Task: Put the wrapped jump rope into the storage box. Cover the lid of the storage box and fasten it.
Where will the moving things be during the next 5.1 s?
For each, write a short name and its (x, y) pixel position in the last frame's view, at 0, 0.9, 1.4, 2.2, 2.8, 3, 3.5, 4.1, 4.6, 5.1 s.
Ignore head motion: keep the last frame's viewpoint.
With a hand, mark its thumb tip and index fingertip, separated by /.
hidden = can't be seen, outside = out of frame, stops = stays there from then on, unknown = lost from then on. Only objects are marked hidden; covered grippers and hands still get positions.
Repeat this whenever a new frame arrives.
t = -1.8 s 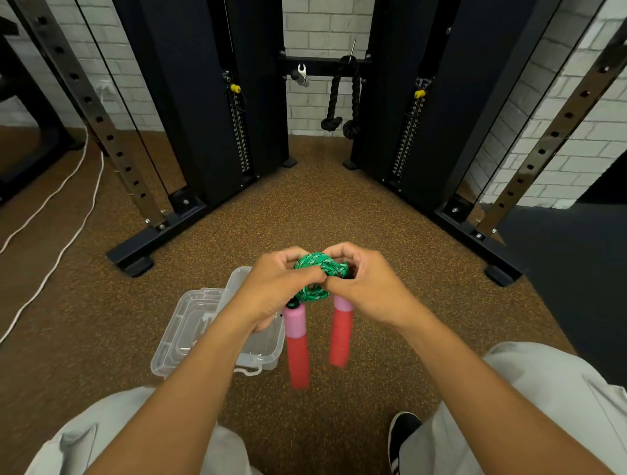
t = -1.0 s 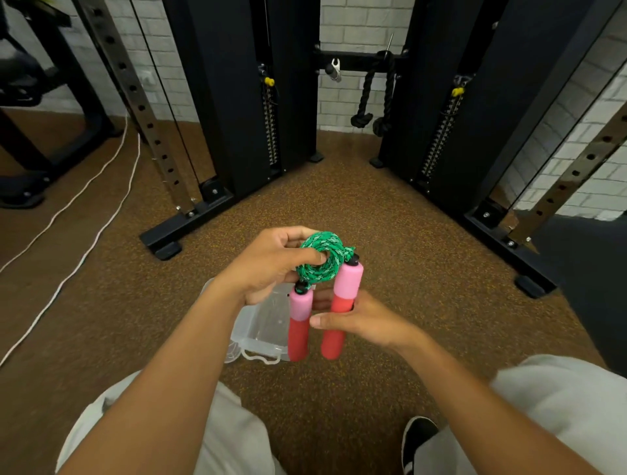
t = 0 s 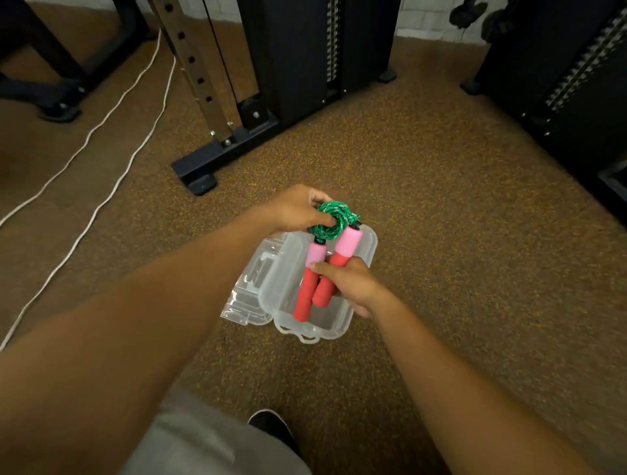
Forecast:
green jump rope with red and pink handles: (328, 251) (326, 278) (320, 281) (311, 284) stops
clear plastic lid with white handle: (255, 279) (255, 279) (255, 279) (255, 279) (255, 279) (255, 279) (230, 266) (237, 241) (291, 251) (312, 256)
left hand: (332, 225)/(339, 212) (325, 254)/(328, 246) (327, 258)/(319, 249) (330, 258)/(319, 245) (257, 229)/(258, 226) (242, 259)/(238, 250) (236, 280)/(215, 276) (269, 267)/(264, 251) (285, 262)/(277, 237) (283, 252)/(285, 244)
right hand: (310, 266)/(313, 265) (324, 280)/(332, 281) (314, 284)/(334, 274) (318, 268)/(318, 268) (294, 239)/(296, 233) (281, 248)/(282, 240) (276, 261)/(277, 252) (268, 224)/(287, 233) (329, 251)/(328, 246) (355, 268)/(369, 254)

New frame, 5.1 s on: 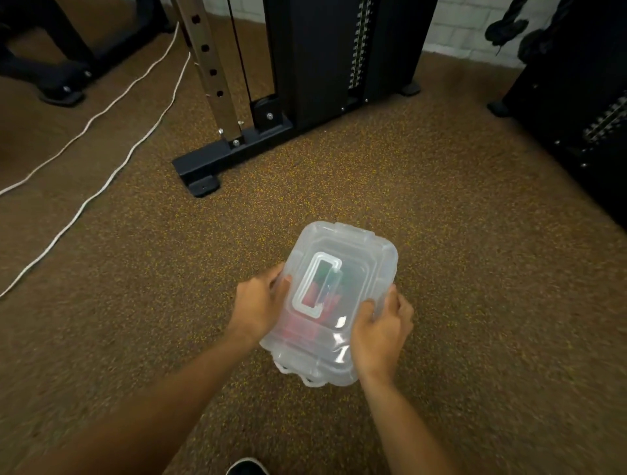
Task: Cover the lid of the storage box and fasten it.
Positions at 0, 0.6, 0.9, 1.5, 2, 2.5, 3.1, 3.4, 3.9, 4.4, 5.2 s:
clear plastic lid with white handle: (330, 297) (334, 300) (327, 301) (324, 306) (323, 307) (325, 307) (327, 302) (333, 300) (330, 301) stops
left hand: (287, 274)/(291, 264) (288, 277)/(286, 267) (289, 271)/(292, 271) (348, 228)/(337, 227) (348, 217)/(338, 237) (344, 222)/(345, 227) (319, 271)/(326, 252) (290, 387)/(301, 321) (278, 385)/(300, 323) (278, 385)/(298, 327) (281, 375)/(299, 335)
right hand: (371, 302)/(388, 286) (375, 306)/(390, 290) (370, 298)/(389, 284) (367, 227)/(375, 242) (369, 227)/(377, 243) (388, 229)/(380, 232) (351, 279)/(342, 272) (295, 414)/(304, 353) (326, 387)/(313, 343) (324, 381)/(312, 346) (323, 393)/(315, 352)

